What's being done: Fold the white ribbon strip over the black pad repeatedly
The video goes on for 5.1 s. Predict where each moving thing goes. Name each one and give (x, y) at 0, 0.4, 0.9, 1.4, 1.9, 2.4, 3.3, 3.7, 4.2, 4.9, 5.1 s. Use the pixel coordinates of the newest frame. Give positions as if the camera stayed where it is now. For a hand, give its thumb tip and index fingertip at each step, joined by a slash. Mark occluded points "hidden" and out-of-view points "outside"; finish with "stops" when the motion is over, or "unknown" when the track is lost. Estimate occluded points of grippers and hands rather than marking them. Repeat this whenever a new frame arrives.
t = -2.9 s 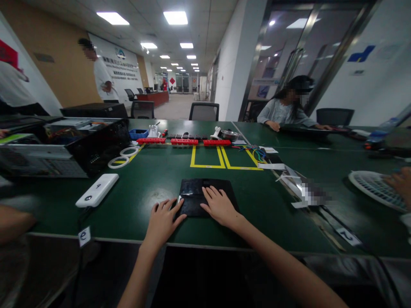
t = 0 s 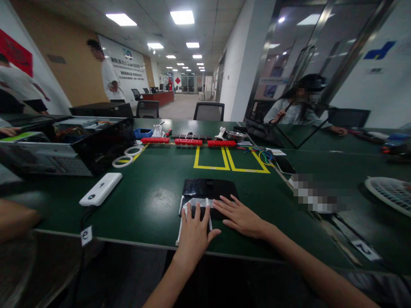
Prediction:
black rectangular pad: (211, 197) (211, 197) (211, 197) (213, 198) (255, 193) (270, 192) (269, 190) (269, 190) (268, 189) (250, 194) (236, 196)
white ribbon strip: (207, 203) (208, 204) (207, 204) (209, 203) (254, 195) (271, 196) (294, 186) (295, 189) (290, 191) stops
left hand: (218, 228)/(210, 206) (202, 213)/(203, 198) (166, 209)/(171, 202) stops
right hand: (224, 222)/(213, 205) (239, 197)/(226, 191) (209, 202)/(199, 197) (188, 223)/(178, 209) (237, 206)/(228, 196) (257, 206)/(243, 194) (293, 178)/(288, 171) (272, 184)/(269, 183) (267, 188)/(266, 181) (252, 195)/(255, 181) (236, 198)/(241, 184)

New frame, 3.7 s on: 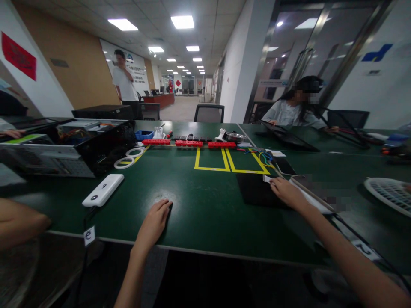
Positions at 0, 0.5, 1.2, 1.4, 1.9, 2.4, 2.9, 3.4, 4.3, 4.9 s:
black rectangular pad: (267, 191) (267, 190) (250, 194) (236, 196) (223, 198) (211, 205) (203, 201) (206, 199) stops
white ribbon strip: (292, 188) (286, 190) (286, 190) (286, 190) (286, 190) (286, 190) (286, 190) (286, 190) (204, 205) (201, 201)
left hand: (168, 209)/(173, 203) (168, 209)/(173, 203) (170, 210)/(173, 203) (170, 210)/(173, 204) (197, 227)/(202, 211) (180, 234)/(186, 221) (178, 219)/(179, 214) (178, 217)/(179, 211) (188, 217)/(189, 206) (182, 202)/(188, 200)
right hand: (271, 185)/(269, 183) (267, 189)/(266, 181) (251, 195)/(254, 182) (236, 199)/(241, 185) (240, 186)/(240, 180) (243, 212)/(240, 201) (228, 213)/(227, 198) (298, 209)/(293, 195) (221, 206)/(207, 204) (212, 205)/(201, 201)

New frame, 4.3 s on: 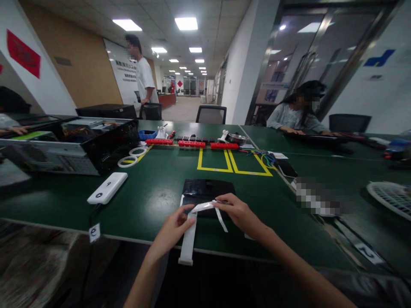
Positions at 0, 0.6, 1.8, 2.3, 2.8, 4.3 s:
white ribbon strip: (212, 204) (207, 200) (208, 203) (209, 203) (208, 202) (289, 215)
left hand: (194, 216)/(194, 206) (186, 201)/(193, 200) (203, 216)/(202, 203) (177, 204)/(180, 198) (170, 208)/(177, 203) (172, 208)/(177, 203)
right hand: (227, 206)/(212, 204) (217, 205)/(205, 201) (212, 229)/(205, 206) (250, 224)/(245, 208) (193, 226)/(187, 203) (271, 216)/(263, 209)

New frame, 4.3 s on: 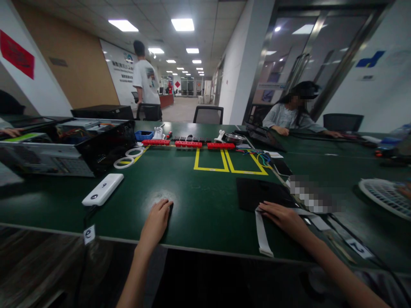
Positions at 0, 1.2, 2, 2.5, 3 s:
black rectangular pad: (267, 195) (257, 196) (209, 205) stops
white ribbon strip: (283, 212) (298, 183) stops
left hand: (168, 208)/(173, 203) (169, 209)/(173, 202) (180, 218)/(181, 204) (182, 223)/(182, 205) (183, 223)/(182, 205)
right hand: (265, 213)/(257, 208) (249, 197)/(245, 186) (199, 207)/(198, 193) (254, 189)/(254, 176) (332, 217)/(328, 209)

